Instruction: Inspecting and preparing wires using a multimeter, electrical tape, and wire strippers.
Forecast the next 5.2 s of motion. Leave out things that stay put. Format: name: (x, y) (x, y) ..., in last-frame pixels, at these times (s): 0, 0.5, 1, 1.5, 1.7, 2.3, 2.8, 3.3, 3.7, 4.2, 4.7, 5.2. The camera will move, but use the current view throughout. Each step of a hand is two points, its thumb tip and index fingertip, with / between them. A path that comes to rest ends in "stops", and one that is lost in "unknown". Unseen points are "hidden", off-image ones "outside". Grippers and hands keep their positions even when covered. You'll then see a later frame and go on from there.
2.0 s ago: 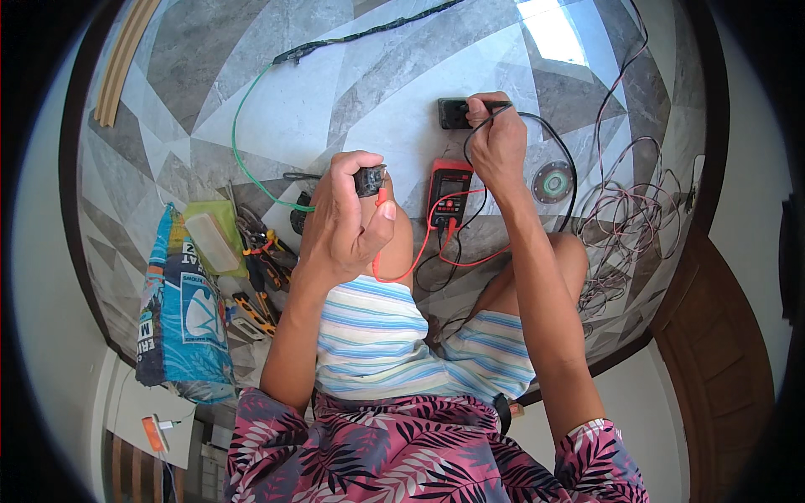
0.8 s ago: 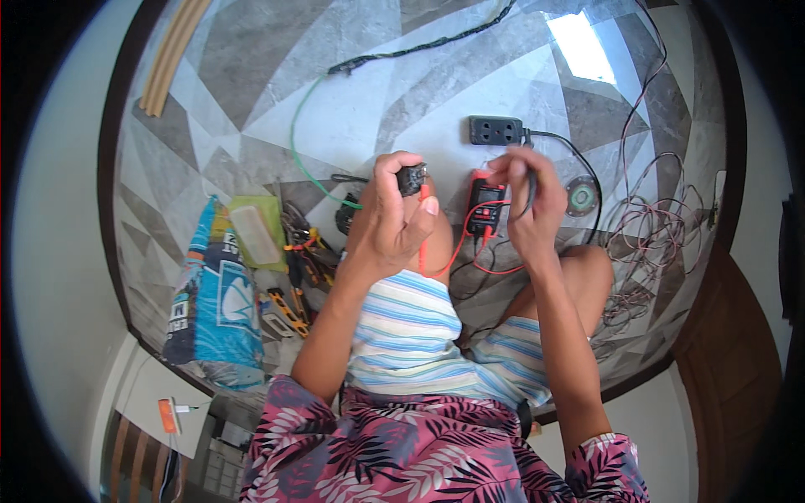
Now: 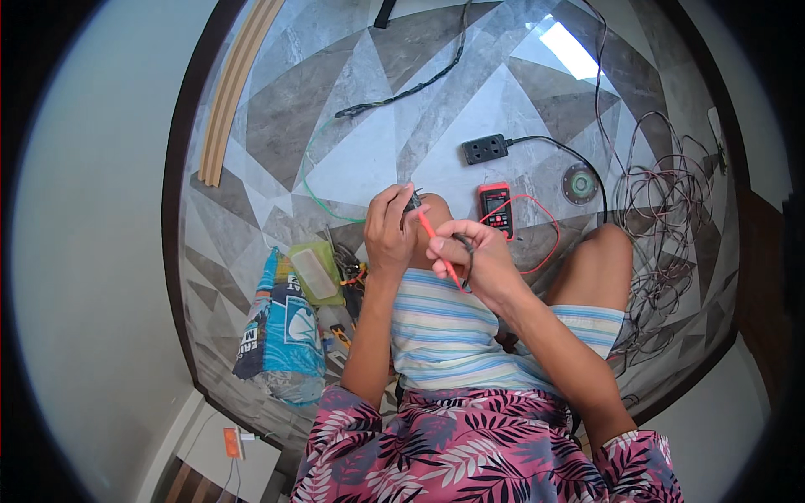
black plug on green wire: (411, 201) (415, 213) (410, 217) (411, 219) (413, 220) (394, 223) (403, 221) stops
red test probe: (434, 236) (443, 220) (440, 223) (441, 229) (438, 222) (423, 222) (436, 222) stops
black test probe: (467, 254) (468, 231) (465, 234) (465, 235) (467, 234) (512, 215) (502, 180) (499, 175) (498, 166) (504, 172) (510, 133) (507, 130)
left hand: (417, 203)/(411, 182) (398, 202)/(421, 200) (393, 205)/(417, 203) (432, 217)/(423, 206) (446, 224)/(424, 210) (425, 213)/(406, 211) (432, 212)/(413, 211) stops
right hand: (436, 241)/(436, 234) (453, 232)/(452, 215) (449, 236)/(447, 219) (448, 238)/(446, 225) (455, 233)/(449, 219) (494, 205)/(498, 183) (493, 174)/(494, 165) (495, 172)/(494, 165) (496, 173)/(495, 167) (497, 171)/(497, 163) (493, 134)/(498, 140) (490, 133)/(497, 137)

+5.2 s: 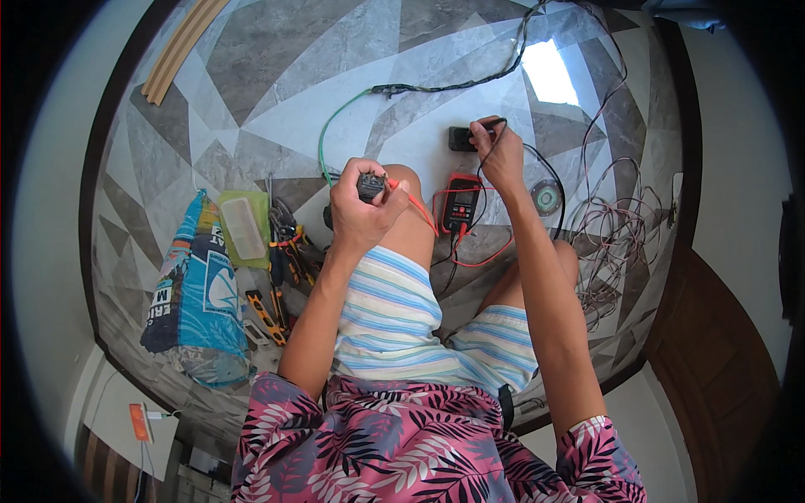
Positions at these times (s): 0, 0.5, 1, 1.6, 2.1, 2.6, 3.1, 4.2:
red test probe: (404, 192) (403, 196) (407, 193) (421, 191) (413, 193) stops
black test probe: (491, 126) (484, 132) (509, 151) (492, 166) (492, 169) (490, 164) (501, 157) (473, 197)
right hand: (473, 122)/(476, 129) (466, 127)/(474, 130) (493, 142)/(495, 141) (486, 166)/(485, 151) (484, 162)/(485, 153) (483, 155)/(485, 151) (489, 150)/(493, 147) (449, 186)/(444, 163)

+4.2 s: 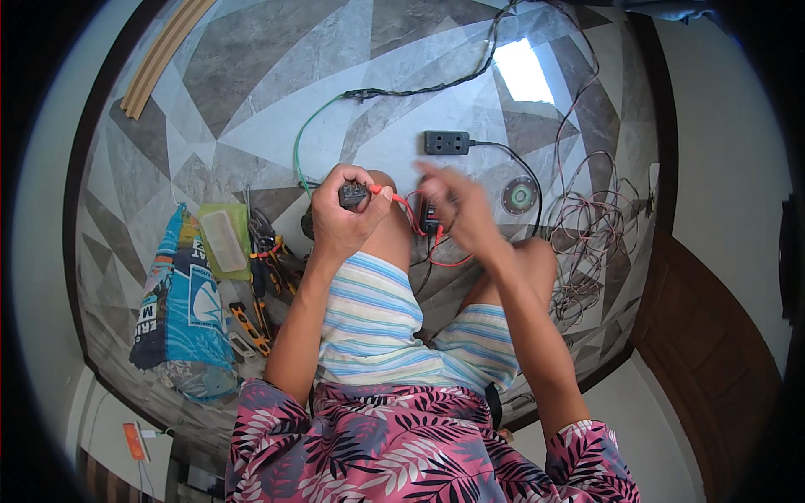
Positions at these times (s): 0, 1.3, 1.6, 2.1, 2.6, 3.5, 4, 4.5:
black plug on green wire: (352, 195) (311, 141) stops
black extension socket: (445, 142) (453, 167) (493, 152) (480, 140) (442, 87) (426, 132) (525, 236) (616, 187)
red and black multimeter: (429, 216) (429, 216) (429, 216) (404, 192) (364, 189) stops
red test probe: (387, 195) (473, 210) (449, 220) (421, 180) (385, 166) stops
black test probe: (449, 197) (498, 203) (476, 189) (436, 167) (398, 155) stops
tangle of red and black wire: (594, 236) (594, 236) (594, 236) (594, 236) (594, 236) (612, 238) (618, 205) (618, 205)
left hand: (389, 189)/(368, 184) (457, 137)/(471, 148) (503, 132)/(508, 138) (482, 155)/(480, 125) (429, 102)/(423, 67) (407, 147)/(407, 104) (519, 276)/(533, 244) (344, 232)/(328, 208)
right hand: (426, 188)/(421, 166) (488, 222)/(487, 215) (466, 228)/(465, 216) (418, 231)/(428, 203) (500, 310)/(495, 299) (566, 310)/(567, 306) (549, 238)/(566, 216) (642, 200)/(640, 188)

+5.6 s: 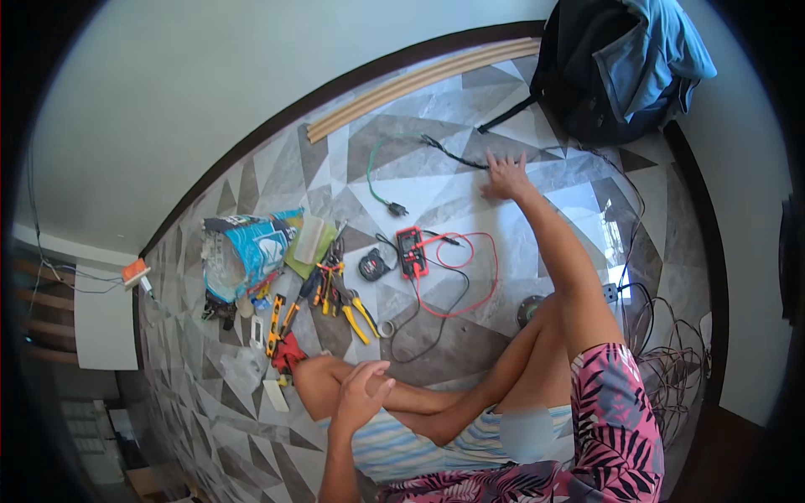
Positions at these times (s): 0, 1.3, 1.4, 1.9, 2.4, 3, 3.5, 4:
black plug on green wire: (398, 210) (343, 447) (337, 419) (341, 381) stops
cable spliced with black tape: (460, 160) (359, 393) (368, 420) (435, 459) (429, 460) (419, 468) (419, 473) (418, 476)
left hand: (393, 380)/(389, 364) (206, 430)/(228, 443) (240, 443)/(253, 457) (355, 481)/(357, 465) (418, 466)/(422, 472) (400, 474)/(411, 474) (405, 481)/(418, 470) (409, 483)/(420, 470)
right hand: (492, 179)/(493, 161) (588, 348)/(586, 324) (593, 368)/(602, 347) (569, 435)/(562, 426) (468, 462)/(469, 456) (445, 473)/(445, 463) (449, 474)/(443, 463) (443, 485)/(440, 471)

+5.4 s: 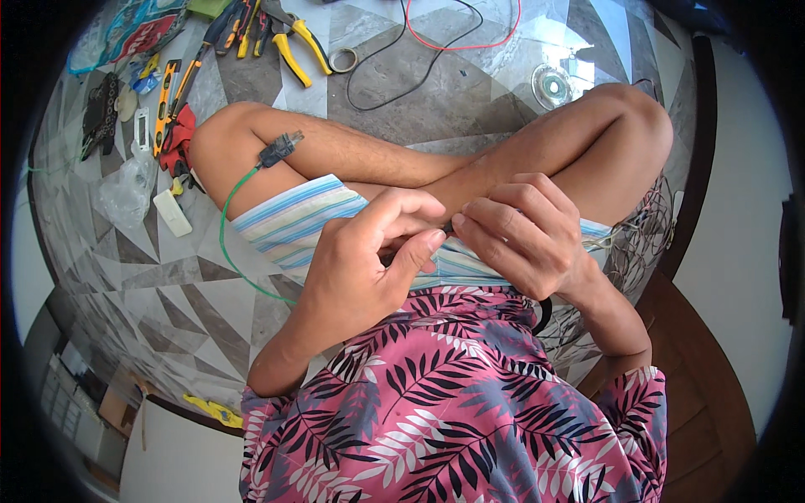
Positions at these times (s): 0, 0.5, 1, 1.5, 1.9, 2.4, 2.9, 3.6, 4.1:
cable spliced with black tape: (445, 230) (448, 225) (465, 219) (483, 230) (485, 249) (473, 239) (473, 237) (460, 260) (465, 278)
left hand: (433, 232)/(429, 213) (418, 216)/(437, 196) (410, 214)/(438, 205) (458, 240)/(448, 223) (453, 233)/(436, 285) (442, 215)/(424, 268) (434, 216)/(415, 273) (392, 277)/(454, 272) (399, 307)/(453, 274)
right hand: (483, 247)/(470, 221) (507, 208)/(486, 207) (526, 236)/(518, 214) (536, 223)/(540, 241) (539, 221)/(556, 265) (539, 233)/(531, 205) (540, 241)/(548, 208) (556, 242)/(562, 215) (550, 268)/(552, 220)

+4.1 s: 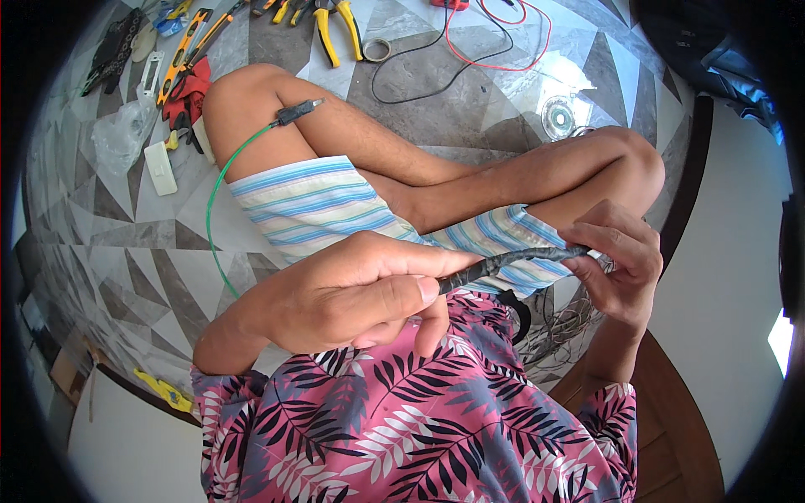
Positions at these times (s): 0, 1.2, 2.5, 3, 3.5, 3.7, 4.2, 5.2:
black plug on green wire: (297, 112) (297, 112) (297, 112) (297, 112) (297, 112) (297, 112) (297, 112) (295, 84)
cable spliced with black tape: (484, 267) (455, 285) (451, 232) (452, 227) (449, 238) (455, 234) (451, 227) (466, 194)
left hand: (430, 281)/(472, 262) (408, 305)/(402, 294) (421, 246)/(424, 232) (428, 238)/(414, 237) (430, 245)/(435, 248) (436, 231)/(440, 235) (422, 233)/(419, 224) (435, 207)/(432, 210)
right hand: (556, 270)/(564, 227) (507, 311)/(495, 277) (482, 242)/(489, 225) (479, 240)/(485, 225) (491, 243)/(486, 223) (484, 238)/(488, 214) (456, 227)/(442, 248) (451, 204)/(450, 201)

